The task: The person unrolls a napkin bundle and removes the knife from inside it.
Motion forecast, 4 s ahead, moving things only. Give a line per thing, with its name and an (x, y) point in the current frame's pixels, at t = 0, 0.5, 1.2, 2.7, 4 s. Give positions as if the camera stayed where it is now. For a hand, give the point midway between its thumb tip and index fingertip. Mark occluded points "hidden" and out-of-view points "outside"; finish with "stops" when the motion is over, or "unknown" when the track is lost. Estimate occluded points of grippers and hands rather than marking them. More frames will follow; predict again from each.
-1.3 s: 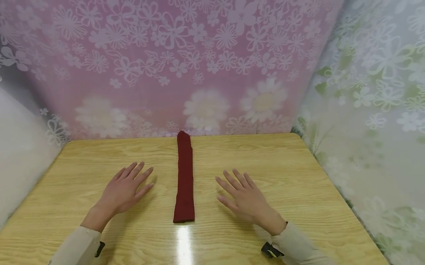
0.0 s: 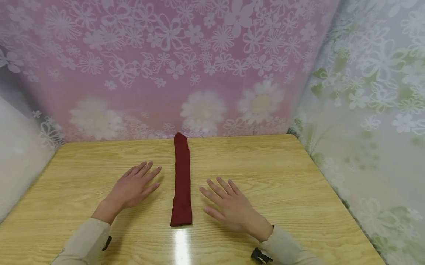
right hand: (207, 198) (203, 200) (194, 204) unknown

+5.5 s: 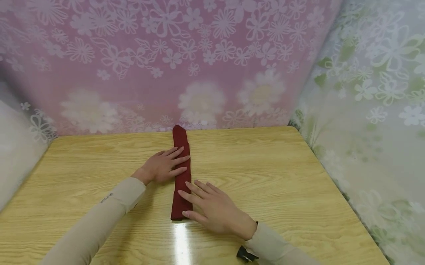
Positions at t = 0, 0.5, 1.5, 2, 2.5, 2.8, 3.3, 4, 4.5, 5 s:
right hand: (187, 202) (180, 204) (177, 207) (176, 209) (176, 214) (177, 214) (177, 214) (180, 210) (182, 212) (184, 212)

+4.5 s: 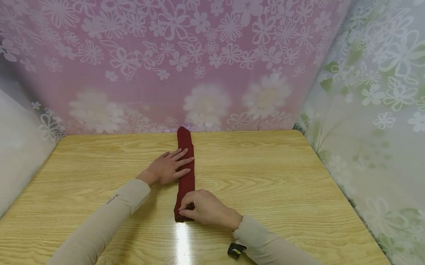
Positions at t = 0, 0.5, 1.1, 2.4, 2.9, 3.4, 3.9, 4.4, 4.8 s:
right hand: (185, 214) (187, 213) (192, 210) (213, 206) (216, 207) (221, 196) (223, 194) (226, 203) (227, 206)

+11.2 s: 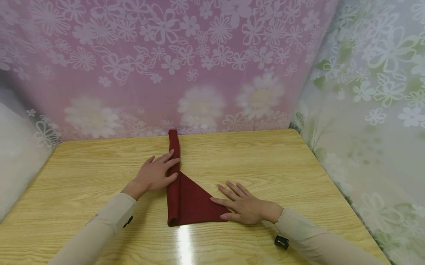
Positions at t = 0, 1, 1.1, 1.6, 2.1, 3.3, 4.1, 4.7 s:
dark red cloth napkin: (182, 189) (176, 189) (176, 189) (176, 189) (177, 190) (176, 190) (173, 191) (170, 190)
left hand: (184, 166) (170, 170) (171, 170) (170, 171) (180, 171) (175, 173) (167, 173) (160, 174)

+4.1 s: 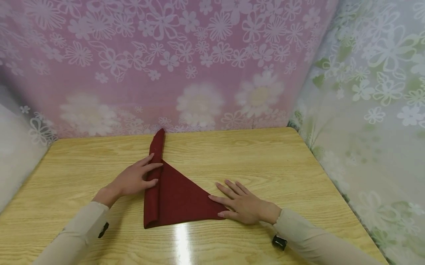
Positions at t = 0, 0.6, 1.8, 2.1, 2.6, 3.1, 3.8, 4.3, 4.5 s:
dark red cloth napkin: (171, 189) (168, 189) (163, 190) (163, 190) (163, 190) (162, 190) (160, 190) (157, 190) (155, 190)
left hand: (165, 171) (158, 172) (149, 176) (159, 173) (160, 176) (155, 176) (146, 176) (136, 177) (133, 178)

